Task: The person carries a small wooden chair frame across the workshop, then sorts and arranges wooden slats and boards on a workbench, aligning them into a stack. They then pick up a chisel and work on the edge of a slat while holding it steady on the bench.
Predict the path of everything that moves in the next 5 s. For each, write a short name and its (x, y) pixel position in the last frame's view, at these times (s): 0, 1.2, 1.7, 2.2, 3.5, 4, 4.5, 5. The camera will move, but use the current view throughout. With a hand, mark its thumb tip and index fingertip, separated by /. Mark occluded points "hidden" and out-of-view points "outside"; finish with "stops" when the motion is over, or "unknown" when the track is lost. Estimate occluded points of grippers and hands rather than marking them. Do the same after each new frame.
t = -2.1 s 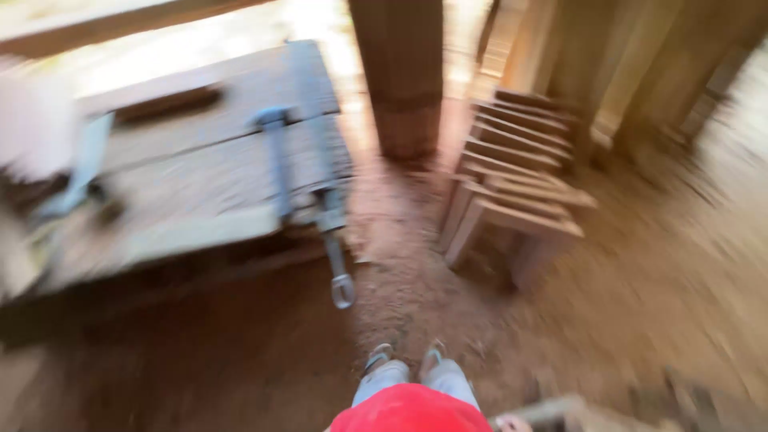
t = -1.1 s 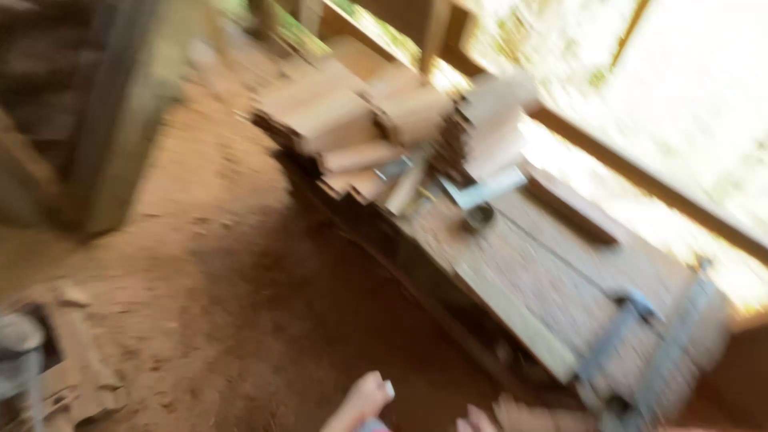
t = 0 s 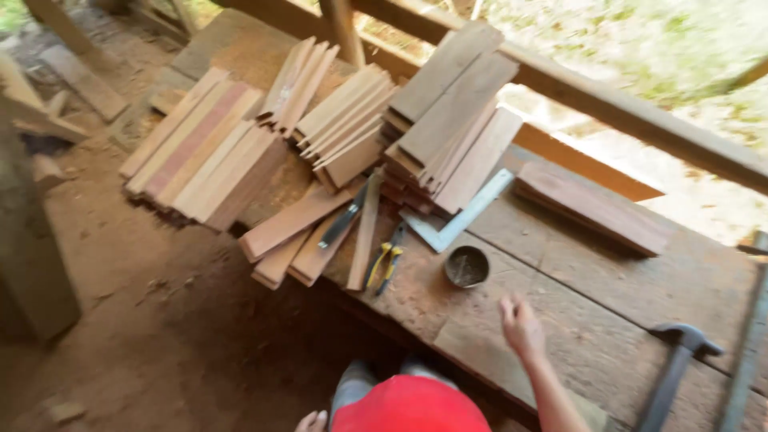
pale pink wooden slat: (174, 121) (174, 121) (174, 121) (174, 121) (174, 121) (174, 121) (183, 108) (180, 109)
tan wooden slat: (181, 136) (181, 136) (181, 136) (181, 136) (181, 136) (181, 136) (190, 123) (186, 123)

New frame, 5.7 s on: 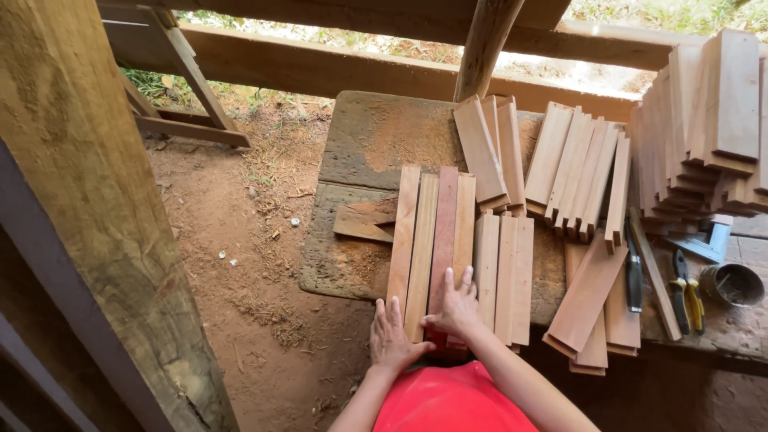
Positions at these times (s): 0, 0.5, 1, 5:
pale pink wooden slat: (403, 244) (399, 239) (400, 232) outside
tan wooden slat: (421, 254) (417, 252) (419, 242) outside
round tin of nails: (733, 286) (733, 286) (733, 286) outside
left hand: (434, 345)/(389, 297) (414, 337)/(384, 292) (416, 309)/(376, 272) outside
right hand: (425, 323)/(451, 268) (427, 296)/(462, 266) (425, 286)/(472, 265) unknown

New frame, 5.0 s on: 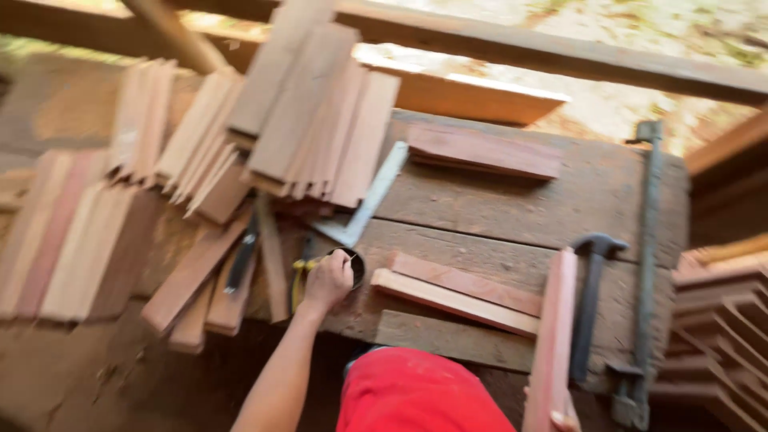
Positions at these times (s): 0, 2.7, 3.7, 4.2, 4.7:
grey-green wooden board: (454, 341) (454, 341) (460, 340) (456, 340) (474, 341)
pale pink wooden slat: (466, 283) (490, 249) stops
tan wooden slat: (454, 302) (480, 268) (470, 264) stops
reddish-purple wooden slat: hidden (576, 417) (473, 282) stops
light orange wooden slat: hidden (596, 424) (469, 305) (469, 301) (463, 305)
left hand: (349, 263)/(347, 262) (470, 279)/(484, 231) (404, 282)/(405, 295) (414, 283)/(393, 283) (430, 352)/(432, 323)

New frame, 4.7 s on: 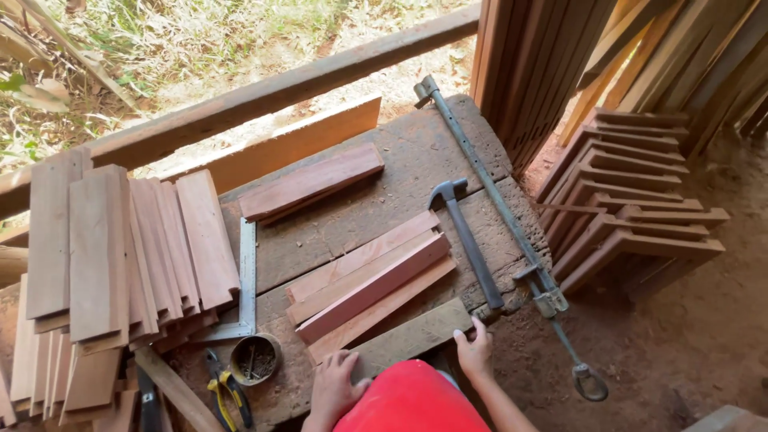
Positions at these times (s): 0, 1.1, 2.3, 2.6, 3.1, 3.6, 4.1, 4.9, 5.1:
grey-green wooden board: (408, 338) (404, 259) (493, 161) (497, 169) stops
light orange wooden slat: (383, 310) (383, 310) (383, 310) (384, 309) (393, 318) (387, 314) (403, 305) (409, 296) (409, 296)
left hand: (365, 379)/(353, 352) (435, 326)/(421, 296) (350, 393)/(336, 392) (327, 347)/(303, 352) (318, 330)/(302, 332) (314, 347)/(296, 348) (319, 344)/(309, 342) outside outside
right hand: (458, 335)/(473, 319) (449, 347)/(456, 323) (520, 195)/(526, 186) (452, 254)/(453, 229) (443, 288)/(457, 258) (483, 268)/(484, 248) (479, 290)/(486, 265) (444, 250)/(444, 226) (473, 256)/(480, 239)

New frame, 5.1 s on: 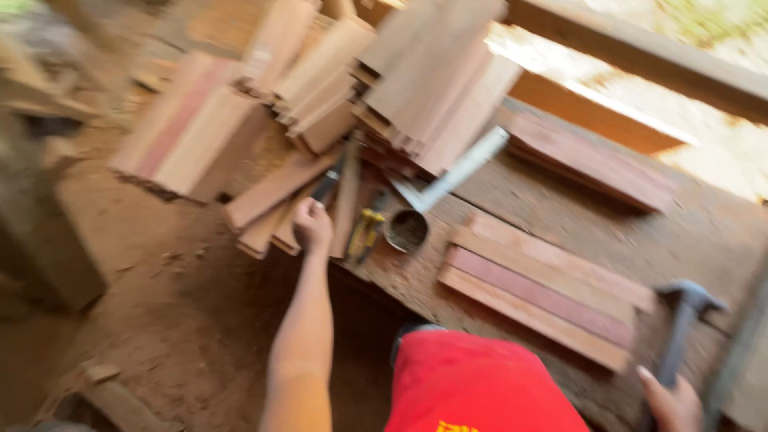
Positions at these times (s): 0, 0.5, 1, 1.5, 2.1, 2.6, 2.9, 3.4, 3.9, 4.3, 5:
light orange wooden slat: (533, 319) (519, 319) (506, 312) (502, 314) (519, 320) (534, 321) (533, 320) (534, 319) (519, 314) stops
left hand: (320, 211)/(317, 205) (461, 286)/(453, 266) (451, 276)/(445, 263) (450, 277)/(442, 264) (454, 281)/(448, 266) (447, 285)/(443, 273) (444, 282)/(442, 272) (450, 279)/(451, 267) (460, 251)/(455, 237) stops
right hand: (636, 371)/(659, 367) (606, 366)/(630, 361) (606, 363)/(626, 356) (606, 364)/(625, 355) (606, 365)/(625, 353) (615, 367)/(628, 354) (614, 366)/(626, 355) (614, 367)/(629, 355) (623, 348)/(639, 336) (612, 345)/(620, 328) (614, 340)/(626, 328)

